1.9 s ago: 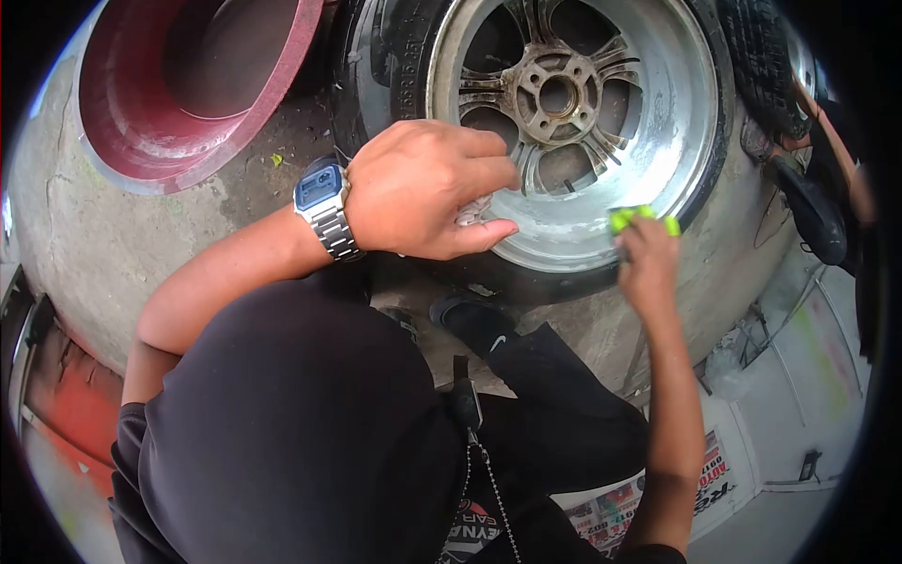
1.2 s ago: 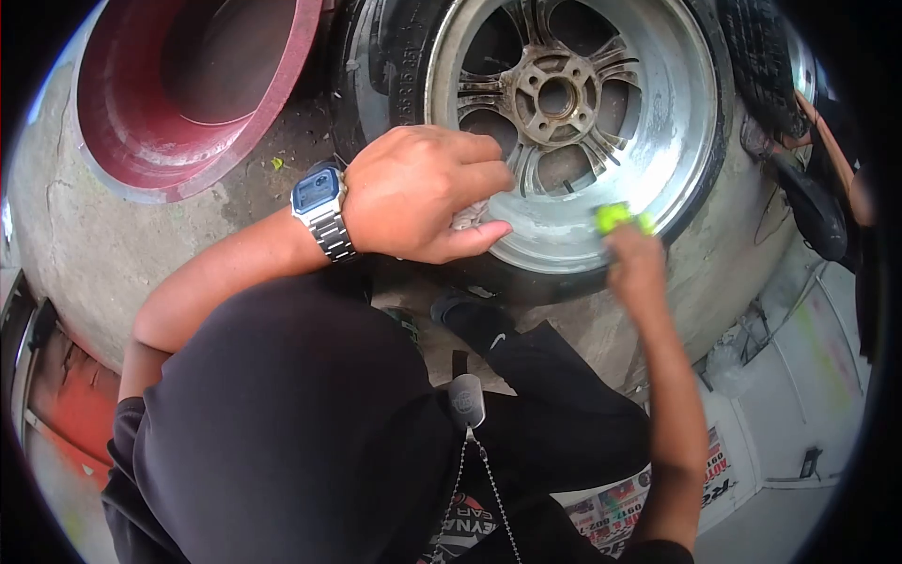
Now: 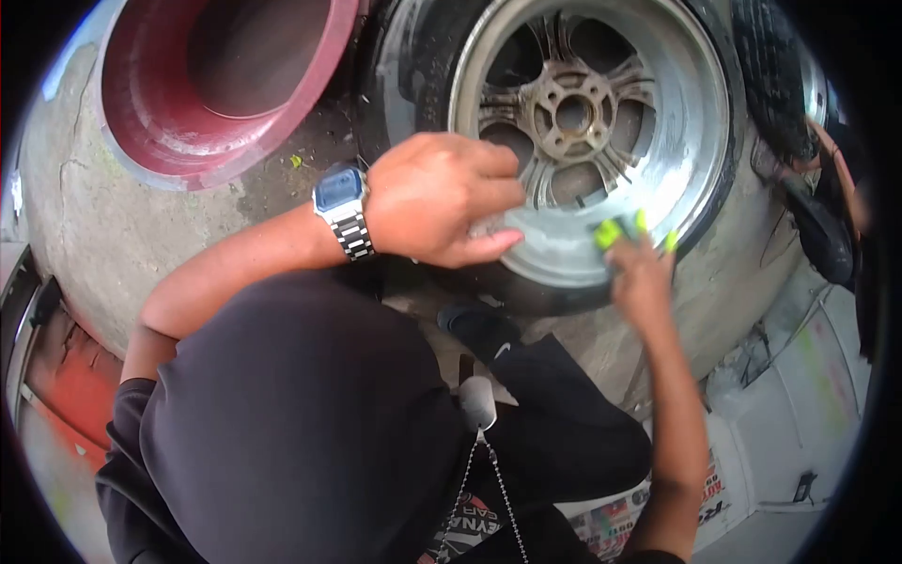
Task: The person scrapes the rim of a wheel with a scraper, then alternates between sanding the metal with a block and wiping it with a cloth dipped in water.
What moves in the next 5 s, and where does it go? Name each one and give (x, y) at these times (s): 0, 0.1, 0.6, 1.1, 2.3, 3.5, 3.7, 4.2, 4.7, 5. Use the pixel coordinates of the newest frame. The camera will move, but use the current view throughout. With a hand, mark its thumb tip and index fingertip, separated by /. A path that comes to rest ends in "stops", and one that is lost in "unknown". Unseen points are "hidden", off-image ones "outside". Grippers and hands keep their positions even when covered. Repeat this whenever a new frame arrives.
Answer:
dark gray sandpaper piece: (620, 230) (643, 222) (621, 230) (626, 222) (569, 222) (552, 257) (566, 273) (580, 261) (592, 251) (592, 248)
crumpled white cloth: (486, 224) (486, 223) (488, 220) (488, 221) (443, 252) (253, 17) (526, 152) (617, 301) hidden hidden
left hand: (505, 237)/(507, 203) (510, 234)/(509, 199) (508, 230)/(512, 193) (511, 230)/(507, 193) (526, 201)/(504, 207) (247, 2)/outside (584, 176)/(578, 86) (652, 306)/(644, 271) (537, 230)/(558, 214) (528, 228)/(550, 212)
right hand: (627, 266)/(613, 252) (648, 252)/(639, 236) (630, 261)/(614, 236) (643, 252)/(630, 229) (619, 265)/(661, 213) (574, 265)/(566, 242) (575, 282)/(585, 253) (622, 282)/(639, 247) (595, 282)/(585, 263) (595, 280)/(584, 266)

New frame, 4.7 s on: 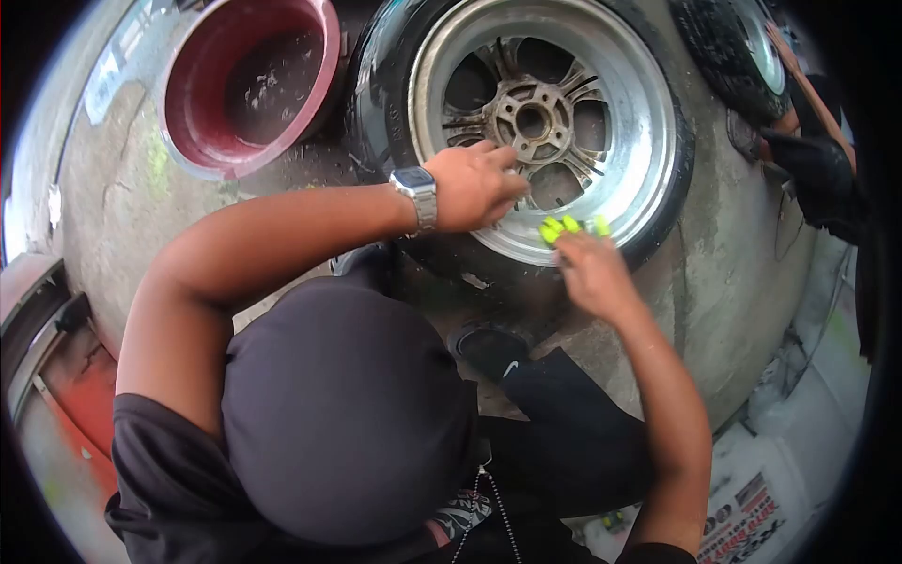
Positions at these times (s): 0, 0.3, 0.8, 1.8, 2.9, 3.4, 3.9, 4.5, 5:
dark gray sandpaper piece: (568, 230) (567, 227) (553, 216) (599, 208) (620, 196) (624, 199) (621, 204) (589, 218) (594, 216)
left hand: (502, 205)/(518, 189) (493, 204)/(509, 187) (496, 204)/(506, 186) (496, 207)/(505, 189) (493, 199)/(502, 186) stops
right hand: (578, 259)/(564, 243) (576, 255)/(563, 245) (549, 240)/(545, 230) (606, 239)/(596, 225) (633, 237)/(617, 223) (628, 239)/(618, 221) (627, 243)/(615, 226) (587, 245)/(575, 227) (588, 247)/(583, 232)

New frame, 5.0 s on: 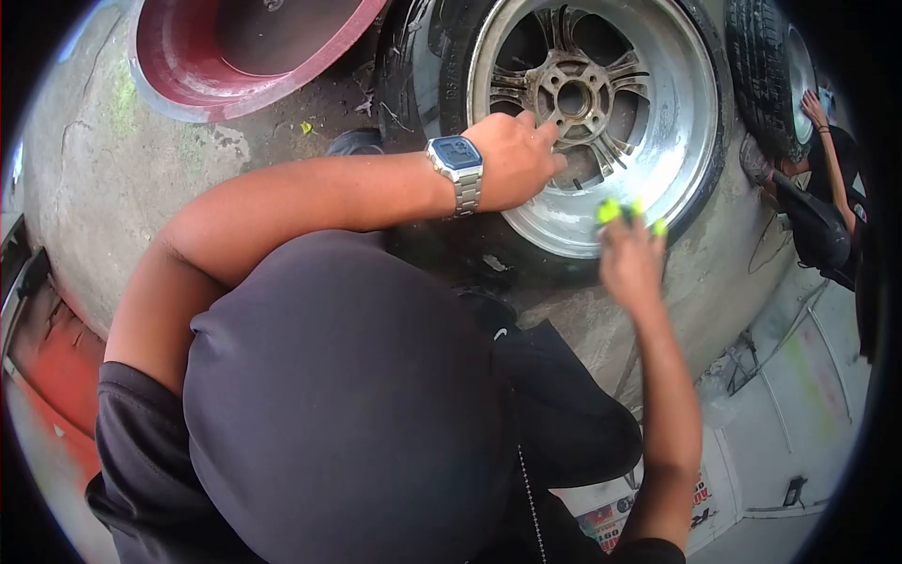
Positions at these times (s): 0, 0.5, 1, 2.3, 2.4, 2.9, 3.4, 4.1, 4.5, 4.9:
dark gray sandpaper piece: (617, 214) (646, 206) (651, 200) (577, 223) (618, 216) (618, 214) (616, 214) (578, 218) (606, 213) (588, 220)
right hand: (605, 243)/(603, 226) (631, 236)/(627, 218) (651, 232)/(645, 219) (573, 244)/(567, 229) (612, 236)/(608, 224) (612, 236)/(611, 228) (604, 237)/(601, 222) (572, 239)/(571, 229) (595, 226)/(595, 217) (581, 243)/(577, 227)

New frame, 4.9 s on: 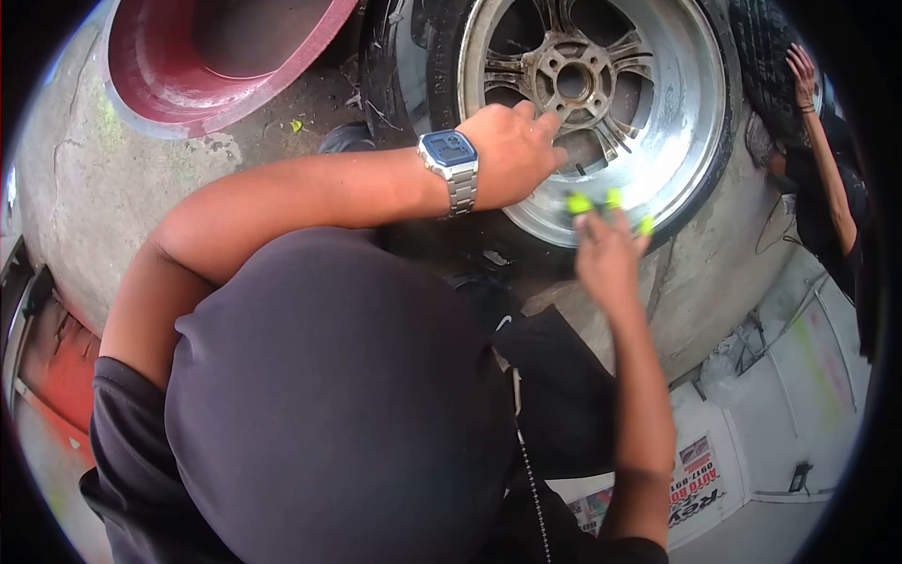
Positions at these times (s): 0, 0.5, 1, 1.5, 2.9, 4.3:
dark gray sandpaper piece: (592, 209) (564, 191) (566, 184) (567, 182) (553, 179) (588, 192)
left hand: (532, 164)/(545, 154) (533, 165)/(546, 155) (532, 165)/(543, 157) (530, 171)/(547, 161) (514, 220)/(548, 195) (502, 181)/(525, 163)
right hand: (586, 232)/(581, 216) (551, 218)/(548, 208) (552, 204)/(552, 200) (557, 201)/(555, 199) (543, 197)/(540, 194) (570, 208)/(569, 196)

